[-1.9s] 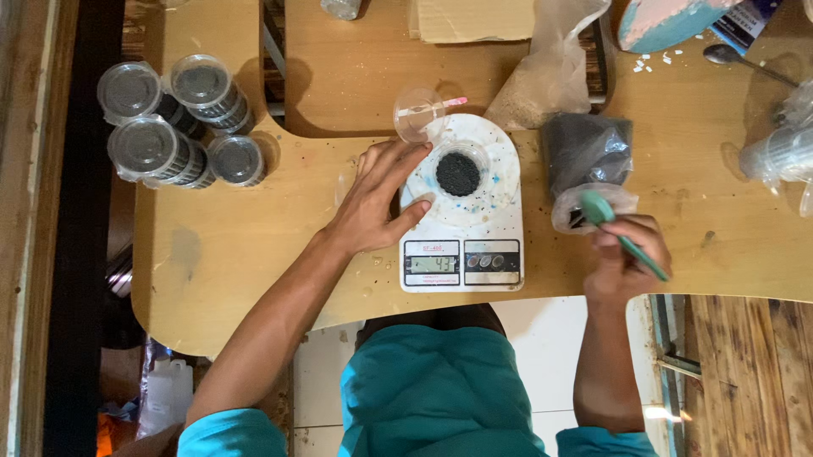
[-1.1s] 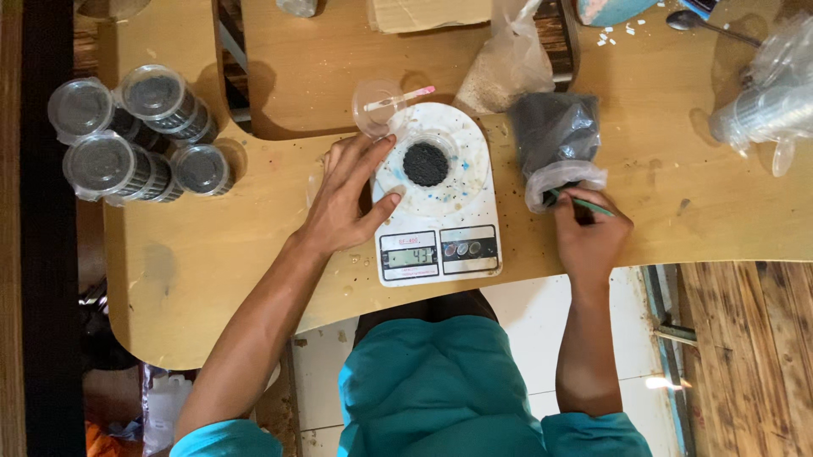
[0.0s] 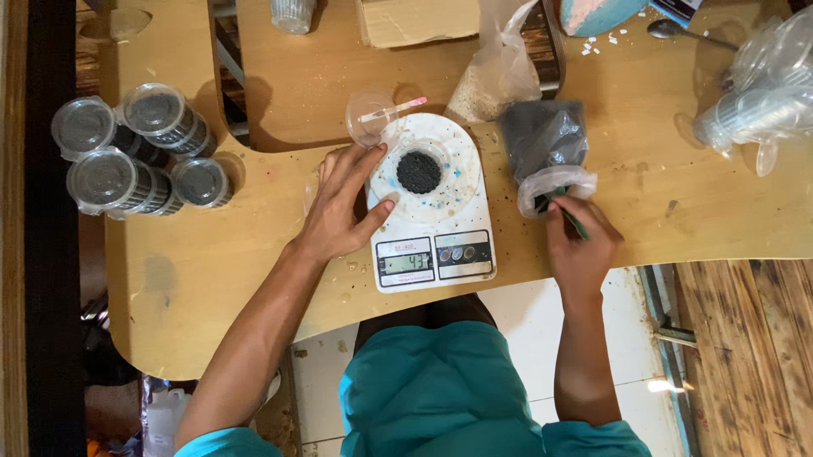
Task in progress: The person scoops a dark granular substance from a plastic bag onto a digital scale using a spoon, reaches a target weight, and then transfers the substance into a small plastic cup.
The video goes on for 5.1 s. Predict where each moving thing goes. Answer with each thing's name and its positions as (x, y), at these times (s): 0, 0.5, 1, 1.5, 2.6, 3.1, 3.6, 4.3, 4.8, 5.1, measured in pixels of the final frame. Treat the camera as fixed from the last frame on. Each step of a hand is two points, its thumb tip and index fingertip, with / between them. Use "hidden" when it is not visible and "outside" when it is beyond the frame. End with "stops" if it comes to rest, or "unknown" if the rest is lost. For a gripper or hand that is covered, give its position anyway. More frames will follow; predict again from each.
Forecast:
green plastic spoon: (565, 212) (570, 231) (537, 226) (443, 185) (576, 209) (565, 205) stops
right hand: (555, 204)/(550, 198) (562, 224)/(559, 223) (519, 224)/(517, 218) (443, 184)/(428, 173) (556, 208)/(552, 202) (555, 196)/(547, 186) (555, 196)/(547, 187) (548, 189)/(539, 182) stops

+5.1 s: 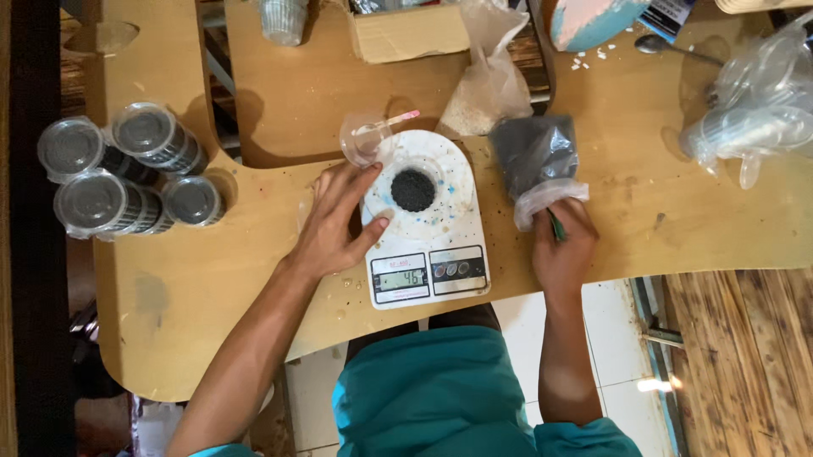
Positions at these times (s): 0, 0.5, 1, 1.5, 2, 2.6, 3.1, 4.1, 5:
green plastic spoon: (555, 222) (555, 225) (555, 222) (554, 223) (556, 223) (554, 229) (557, 233) (512, 231) (456, 202)
right hand: (538, 204)/(528, 206) (538, 206)/(531, 203) (540, 202)/(533, 207) (539, 201)/(533, 209) (541, 201)/(532, 211) (543, 212)/(536, 200) (547, 223)/(543, 212) (495, 225)/(492, 220) (451, 198)/(438, 187)

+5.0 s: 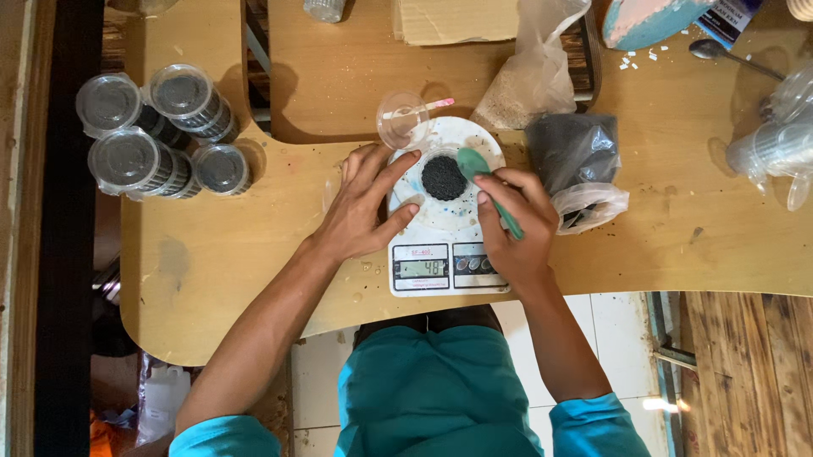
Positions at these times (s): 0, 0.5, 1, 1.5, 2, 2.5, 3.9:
green plastic spoon: (490, 193) (574, 235) (613, 234) (596, 228) (600, 243) (600, 260) (640, 256)
right hand: (485, 189)/(474, 176) (557, 234)/(559, 223) (600, 225)/(601, 228) (582, 217)/(579, 211) (588, 231)/(587, 227) (585, 252)/(584, 248) (631, 248)/(626, 249)

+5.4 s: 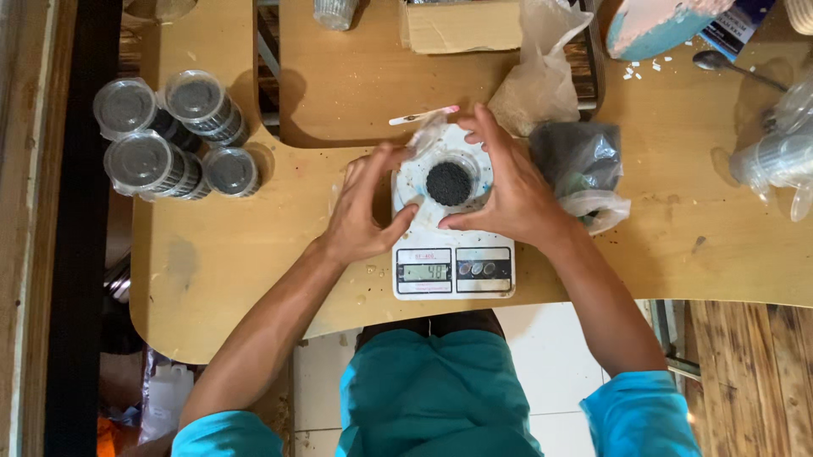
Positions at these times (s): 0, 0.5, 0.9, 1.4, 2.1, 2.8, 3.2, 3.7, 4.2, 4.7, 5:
small clear plastic cup with hinged lid: (450, 180) (449, 180) (445, 190) (440, 196) (440, 205) (442, 212) (444, 212) (445, 216) (453, 222) stops
left hand: (415, 205)/(390, 140) (419, 199)/(427, 175) (419, 203)/(433, 189) (429, 218)/(433, 191) (432, 227)/(434, 194) (431, 239)/(443, 216) (432, 240)/(443, 215) (436, 247)/(436, 213) (443, 247)/(445, 223) (440, 247)/(446, 225) (426, 244)/(426, 204)
right hand: (435, 225)/(483, 101) (447, 213)/(484, 110) (435, 218)/(451, 143) (437, 217)/(449, 165) (430, 232)/(445, 175) (430, 244)/(443, 180) (432, 244)/(443, 183) (490, 225)/(451, 172) (469, 197)/(441, 180) (476, 191)/(448, 179) (472, 196)/(447, 188)

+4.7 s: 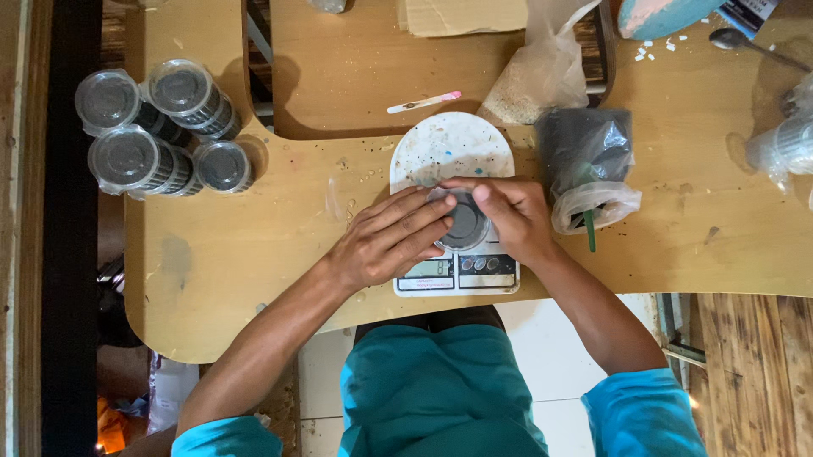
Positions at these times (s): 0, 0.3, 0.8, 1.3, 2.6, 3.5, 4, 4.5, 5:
small clear plastic cup with hinged lid: (461, 222) (459, 223) (454, 238) (444, 236) (449, 229) (221, 164) (207, 163) (209, 163) (215, 160)
left hand: (442, 248)/(449, 225) (428, 245)/(427, 203) (436, 231)/(424, 241) (419, 226)/(410, 242) (430, 241)/(422, 205) (215, 182)/(202, 182) (200, 177)/(191, 181) (199, 177)/(189, 169) (204, 181)/(195, 183)
right hand: (481, 187)/(450, 175) (476, 194)/(449, 185) (461, 215)/(438, 207) (492, 213)/(464, 190) (465, 255)/(447, 190) (510, 175)/(487, 163) (515, 173)/(492, 161) (530, 163)/(504, 154) (504, 257)/(514, 220)

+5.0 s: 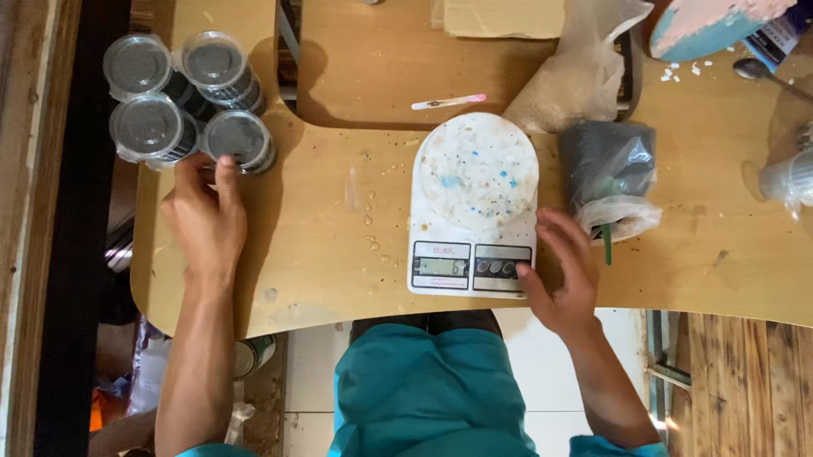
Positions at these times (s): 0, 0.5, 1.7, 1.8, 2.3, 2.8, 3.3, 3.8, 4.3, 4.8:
left hand: (222, 160)/(212, 161) (250, 183)/(250, 216) (380, 152)/(378, 167) (379, 153)/(377, 168) (380, 155)/(381, 166) (402, 201)/(404, 169) stops
right hand: (523, 261)/(536, 225) (518, 264)/(539, 213) (515, 267)/(542, 211) (509, 267)/(541, 210) (510, 262)/(531, 212) (508, 263)/(529, 218) (508, 260)/(523, 228) (512, 260)/(525, 223) (520, 259)/(528, 215) (516, 264)/(532, 212)

